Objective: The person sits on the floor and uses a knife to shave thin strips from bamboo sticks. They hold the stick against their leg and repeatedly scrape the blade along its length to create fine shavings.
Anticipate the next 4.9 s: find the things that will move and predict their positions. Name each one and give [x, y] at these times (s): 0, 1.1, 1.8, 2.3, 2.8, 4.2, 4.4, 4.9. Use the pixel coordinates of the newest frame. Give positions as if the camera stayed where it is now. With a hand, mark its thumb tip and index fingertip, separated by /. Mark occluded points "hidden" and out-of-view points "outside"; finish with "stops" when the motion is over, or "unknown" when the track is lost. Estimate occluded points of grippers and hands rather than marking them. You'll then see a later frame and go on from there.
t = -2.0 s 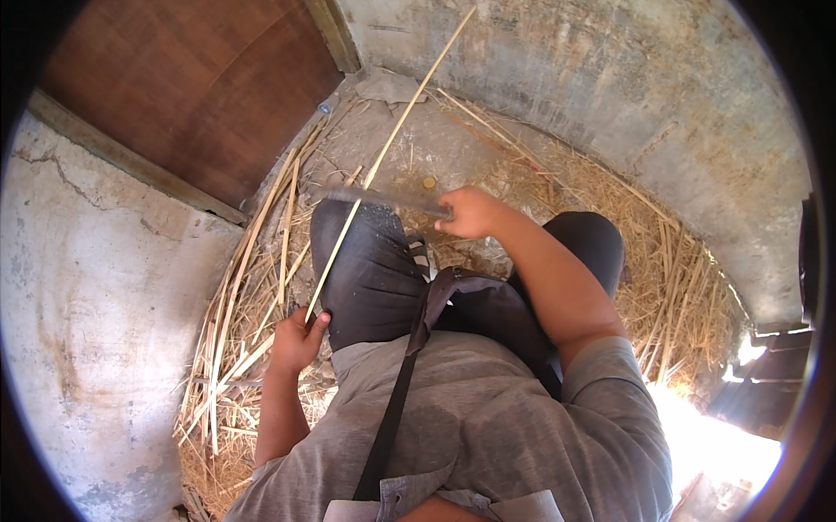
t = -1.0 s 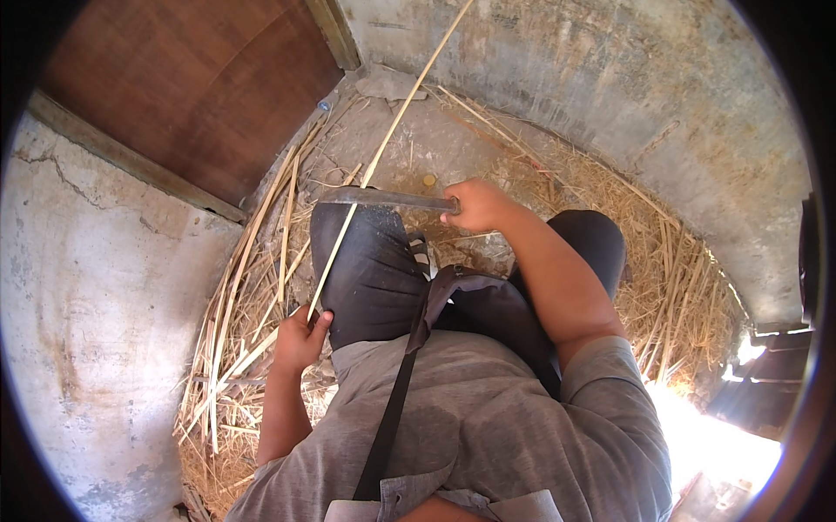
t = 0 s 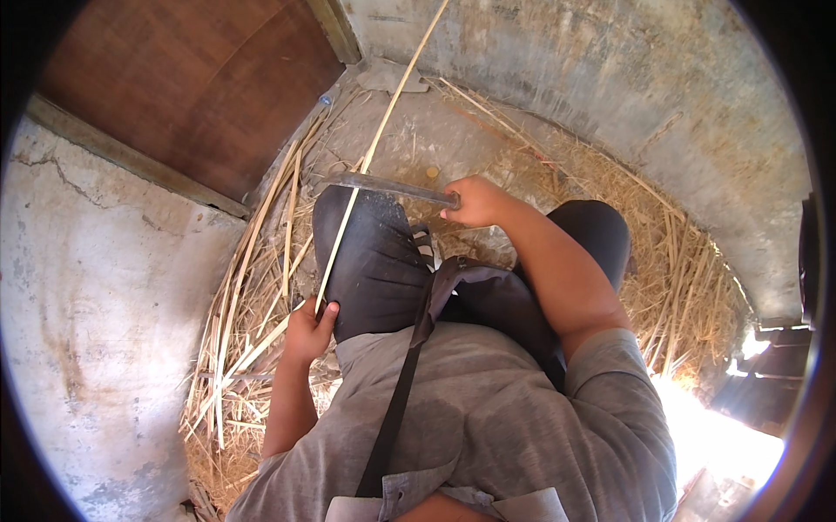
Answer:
long metal knife: [393, 188] hidden [388, 203] [397, 190] [426, 171] [443, 138] [400, 180] [437, 142]
long bamboo strip: [374, 144] [366, 149] [375, 156] [392, 151] [407, 149] [404, 143] stops

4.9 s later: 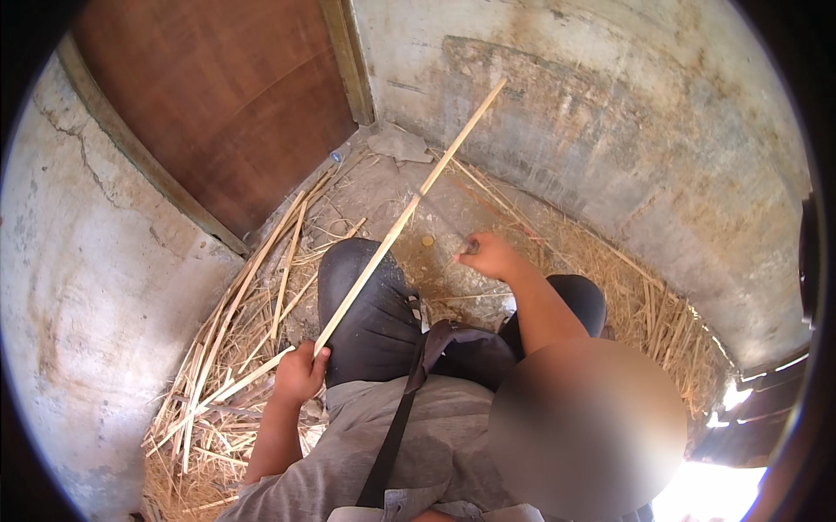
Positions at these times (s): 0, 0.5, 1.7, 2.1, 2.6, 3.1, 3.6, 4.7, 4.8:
long metal knife: [439, 214] [446, 211] [403, 250] [419, 225] [418, 225] [408, 237] [408, 239] [471, 216] [470, 215]
long bamboo strip: [409, 210] [410, 211] [404, 208] [399, 205] [399, 206] [399, 204] [399, 209] [268, 235] [264, 234]
left hand: [327, 350]/[314, 359] [328, 348]/[313, 359] [328, 350]/[315, 360] [330, 350]/[316, 360] [330, 352]/[317, 359] [330, 351]/[318, 360] [328, 350]/[317, 360] [219, 335]/[214, 348] [216, 333]/[211, 346]
right hand: [455, 260]/[467, 246] [457, 254]/[471, 240] [442, 279]/[449, 261] [442, 272]/[452, 259] [444, 270]/[455, 257] [441, 277]/[449, 266] [450, 274]/[458, 257] [476, 251]/[492, 244] [476, 251]/[492, 245]

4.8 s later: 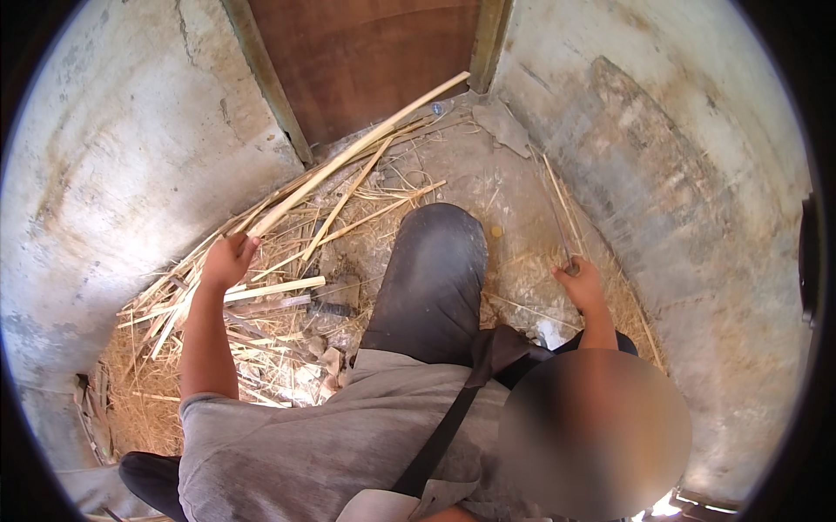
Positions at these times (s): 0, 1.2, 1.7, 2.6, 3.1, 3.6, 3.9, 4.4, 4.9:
long metal knife: [562, 235] [599, 239] [615, 286] [595, 287] [592, 287] [588, 282] [584, 277] [579, 234] [480, 203]
long bamboo strip: [347, 154] [321, 164] [321, 164] [321, 164] [321, 164] [321, 164] hidden hidden hidden
shorter bamboo strip: [344, 198] [344, 198] [344, 198] [348, 192] [351, 190] [352, 197] [361, 183] [379, 148] [491, 184]
left hand: [258, 239]/[245, 249] [260, 188]/[251, 179] [311, 302]/[298, 296] [318, 263]/[306, 257] [320, 259]/[308, 262] [318, 263]/[314, 255] [325, 247]/[317, 247] [333, 229]/[329, 242] [373, 272]/[353, 283]
right hand: [553, 272]/[566, 271] [593, 273]/[602, 277] [609, 306]/[617, 314] [603, 312]/[615, 322] [599, 311]/[612, 320] [600, 310]/[612, 321] [596, 308]/[608, 319] [590, 285]/[603, 276] [519, 253]/[524, 239]

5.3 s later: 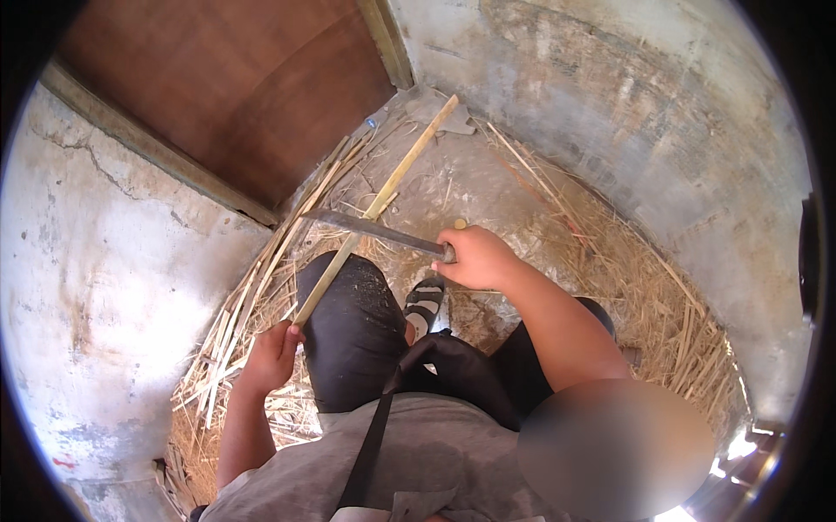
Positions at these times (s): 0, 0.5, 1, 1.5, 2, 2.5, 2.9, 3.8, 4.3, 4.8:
long metal knife: [379, 231] [399, 219] [428, 214] [451, 198] [476, 199] [463, 217] [397, 262] [464, 204] [415, 254] [417, 252]
shorter bamboo strip: [374, 211] [387, 199] [440, 201] [404, 221] [438, 236] [438, 230] [445, 231] [430, 222] [443, 238] [437, 238]
left hand: [294, 327]/[297, 338] [324, 313]/[315, 318] [341, 302]/[333, 297] [326, 323]/[316, 325] [340, 320]/[327, 328] [341, 318]/[329, 325] [338, 319]/[327, 328] [340, 317]/[329, 325] [338, 328]/[327, 335] [341, 327]/[327, 334]
right hand: [438, 267]/[444, 251] [455, 255]/[462, 241] [473, 266]/[481, 255] [488, 247]/[500, 235] [491, 256]/[513, 241] [488, 264]/[498, 243] [458, 294]/[472, 273] [491, 256]/[505, 242] [468, 284]/[480, 260] [469, 288]/[478, 268]

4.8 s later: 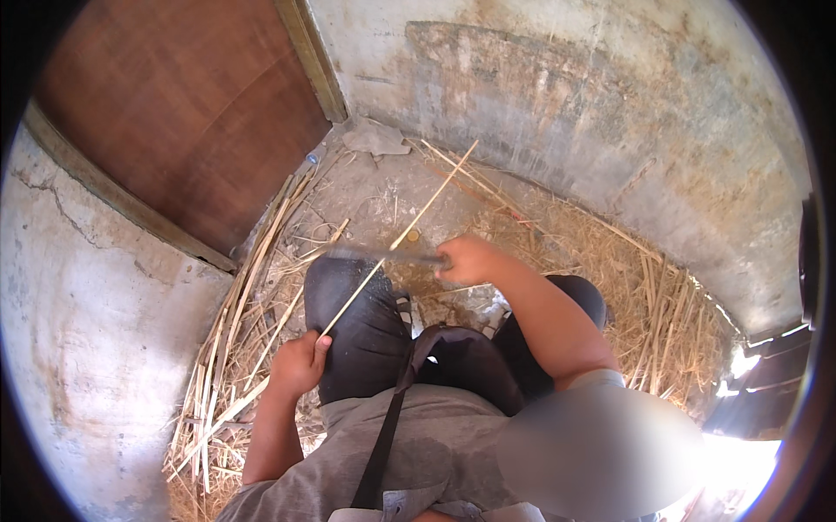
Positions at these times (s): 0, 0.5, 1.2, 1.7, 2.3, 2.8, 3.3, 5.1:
long metal knife: [384, 257] [454, 208] [444, 206] [428, 208] [409, 224] [385, 255] [425, 219] [407, 234]
right hand: [439, 278]/[442, 261] [464, 238]/[475, 224] [460, 243]/[470, 229] [453, 248]/[464, 234] [449, 258]/[456, 241] [440, 279]/[445, 261] [452, 256]/[460, 237] [448, 265]/[454, 248]

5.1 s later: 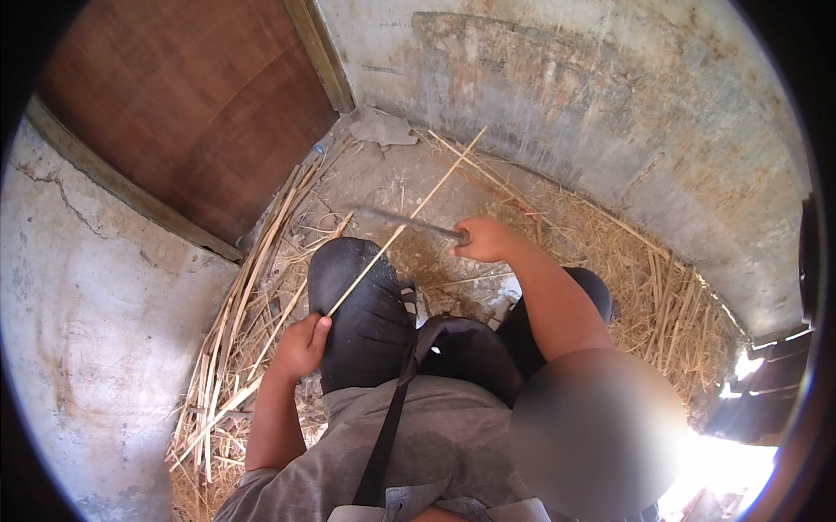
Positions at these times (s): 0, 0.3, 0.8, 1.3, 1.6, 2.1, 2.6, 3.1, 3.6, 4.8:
long metal knife: [411, 223] [413, 209] [422, 203] [398, 226] [408, 218] [430, 216] [409, 231] [452, 205] [456, 204] [476, 199]
right hand: [452, 254]/[459, 237] [453, 251]/[460, 233] [459, 244]/[468, 228] [448, 258]/[453, 239] [454, 252]/[460, 235] [458, 245]/[464, 227] [452, 257]/[458, 239] [463, 242]/[472, 222] [461, 241]/[469, 226] [468, 235]/[481, 221]

